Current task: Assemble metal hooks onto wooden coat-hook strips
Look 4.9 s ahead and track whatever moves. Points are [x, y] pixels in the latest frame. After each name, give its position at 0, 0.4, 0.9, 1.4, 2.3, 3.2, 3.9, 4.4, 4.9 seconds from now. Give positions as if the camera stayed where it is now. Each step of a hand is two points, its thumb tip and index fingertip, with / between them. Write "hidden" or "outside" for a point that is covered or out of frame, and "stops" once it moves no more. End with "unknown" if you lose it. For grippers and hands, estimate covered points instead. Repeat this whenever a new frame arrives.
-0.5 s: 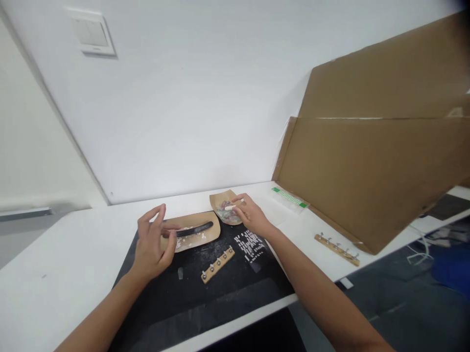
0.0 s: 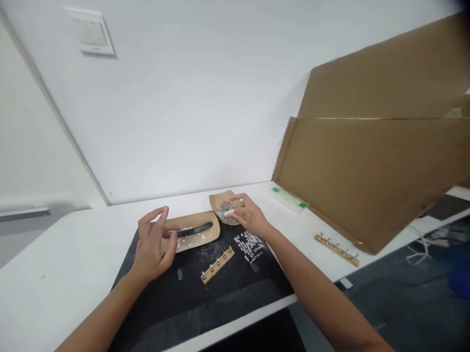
small white glue tube: [229, 212] [228, 214] [213, 225] [204, 239] [203, 243] [204, 240] [218, 226] [225, 223] [225, 220]
right hand: [230, 215]/[232, 219] [231, 214]/[229, 218] [230, 226]/[215, 225] [215, 250]/[194, 241] [218, 251]/[192, 247] [219, 257]/[194, 243] [216, 232]/[220, 232] [220, 230]/[227, 226] [224, 223]/[224, 226]

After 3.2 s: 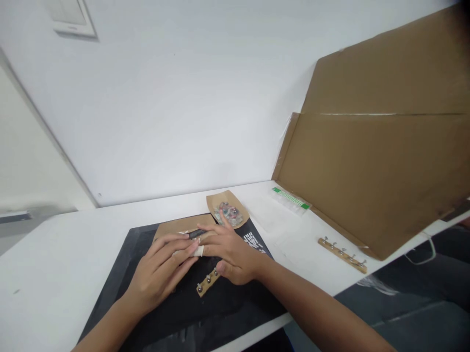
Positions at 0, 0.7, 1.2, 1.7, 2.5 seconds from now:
small white glue tube: [199, 251] [216, 232] [223, 228] [223, 225] [227, 224]
left hand: [189, 257]/[198, 246] [180, 250]/[188, 244] [179, 248]/[187, 242] [179, 246]/[187, 244] [179, 249]/[186, 246]
right hand: [216, 274]/[188, 254] [213, 239]/[218, 238] [218, 236]/[225, 232] [223, 228]/[222, 231] [223, 232]/[227, 229]

